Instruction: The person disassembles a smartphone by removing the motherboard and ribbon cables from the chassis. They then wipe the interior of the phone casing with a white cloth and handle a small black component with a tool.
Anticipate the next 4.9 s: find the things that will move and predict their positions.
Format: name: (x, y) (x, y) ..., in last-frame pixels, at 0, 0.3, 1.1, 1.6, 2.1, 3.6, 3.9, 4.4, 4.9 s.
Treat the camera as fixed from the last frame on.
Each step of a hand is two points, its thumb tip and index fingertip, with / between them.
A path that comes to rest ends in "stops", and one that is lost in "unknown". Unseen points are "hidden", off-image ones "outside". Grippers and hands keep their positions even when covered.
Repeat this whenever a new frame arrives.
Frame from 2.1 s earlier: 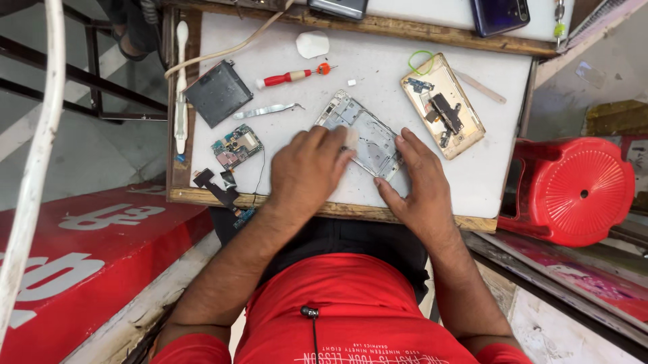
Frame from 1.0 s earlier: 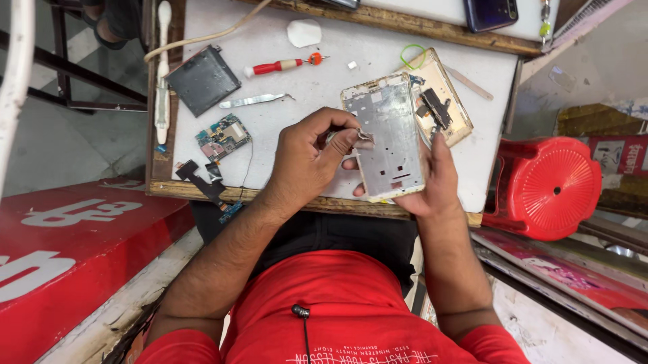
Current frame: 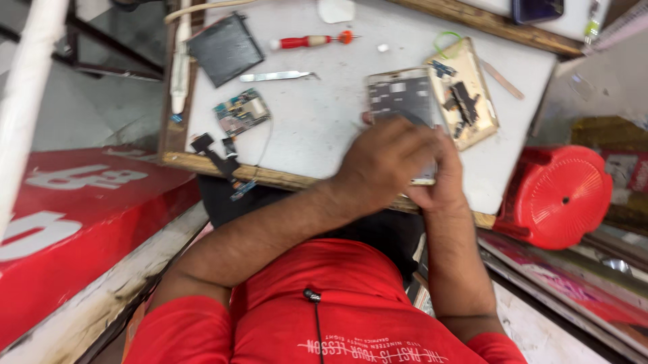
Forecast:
silver phone chassis: (403, 113) (413, 135) (409, 137) (412, 135) (410, 130) (413, 121) (326, 59) (340, 69) (340, 69)
small white cloth: hidden hidden (419, 86) (424, 81) hidden (353, 159) (288, 121) (349, 154) (348, 153)
small black phone component: (464, 102) (464, 102) (464, 102) (464, 102) (464, 102) (464, 102) (464, 102) (472, 105) (487, 99)
left hand: (425, 166)/(435, 141) (425, 134)/(429, 114) (421, 95)/(416, 83) (424, 84)/(418, 73) (387, 99)/(380, 86) (355, 158)/(369, 144) (309, 122)/(313, 105) (347, 154)/(362, 139) (351, 153)/(362, 136)
right hand: (443, 127)/(404, 117) (446, 128)/(405, 116) (462, 125)/(404, 105) (464, 122)/(404, 104) (470, 131)/(399, 110) (390, 154)/(417, 103) (322, 103)/(338, 43) (469, 122)/(485, 103) (501, 105)/(502, 97)

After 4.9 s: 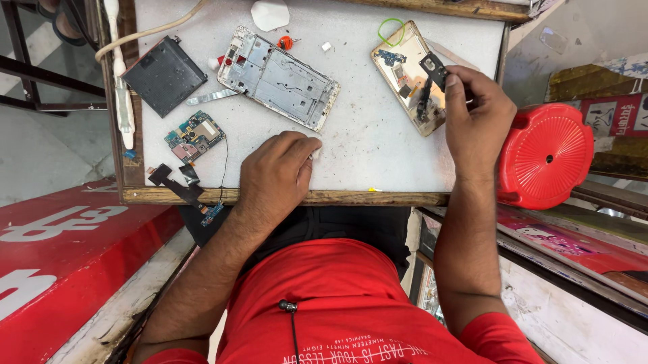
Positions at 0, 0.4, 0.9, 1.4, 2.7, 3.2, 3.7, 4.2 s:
small white cloth: (316, 154) (357, 120) (414, 75) hidden (322, 126) stops
small black phone component: (436, 73) (429, 85) (451, 94) (453, 98) (408, 117) (397, 120) (390, 131) (396, 135)
white toothbrush: (120, 73) (120, 73) (120, 73) (120, 73) (107, 77) (95, 85) (250, 129) (356, 129)
left hand: (310, 159)/(315, 139) (401, 110)/(387, 78) (412, 88)/(421, 63) (413, 63)/(402, 50) (130, 114)/(103, 108) (98, 124)/(77, 114) (234, 177)/(226, 153) (329, 165)/(324, 145)
right hand: (452, 76)/(452, 67) (444, 93)/(447, 82) (452, 93)/(455, 88) (441, 97)/(450, 91) (403, 115)/(414, 108) (391, 118)/(400, 110) (381, 126)/(389, 123) (381, 130)/(390, 125)

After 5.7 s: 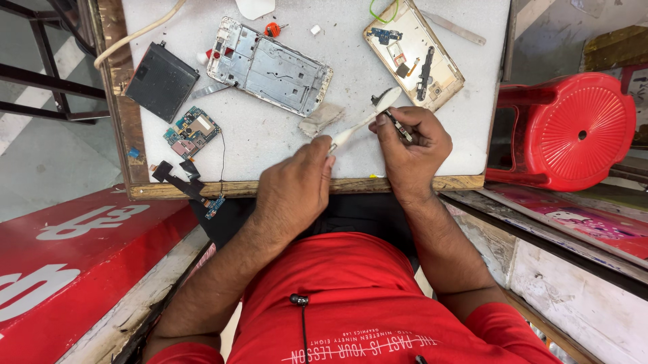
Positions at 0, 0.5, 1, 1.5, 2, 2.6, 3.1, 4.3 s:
small black phone component: (396, 122) (396, 124) (396, 127) (399, 128) (399, 128) (404, 133) stops
white toothbrush: (356, 124) (338, 119) (336, 116) (358, 133) (363, 138) (348, 134) (334, 118) (361, 133)
left hand: (332, 162)/(328, 146) (320, 149)/(313, 135) (326, 151)/(321, 145) (334, 157)/(326, 155) (335, 156)/(329, 150) (331, 156)/(327, 147) (320, 151)/(316, 145) (349, 163)/(347, 143)
right hand: (384, 117)/(390, 115) (387, 120)/(393, 117) (384, 122)/(391, 119) (388, 124)/(397, 121) (390, 125)/(398, 125) (392, 129)/(402, 126) (389, 125)/(399, 124) (385, 125)/(393, 124)

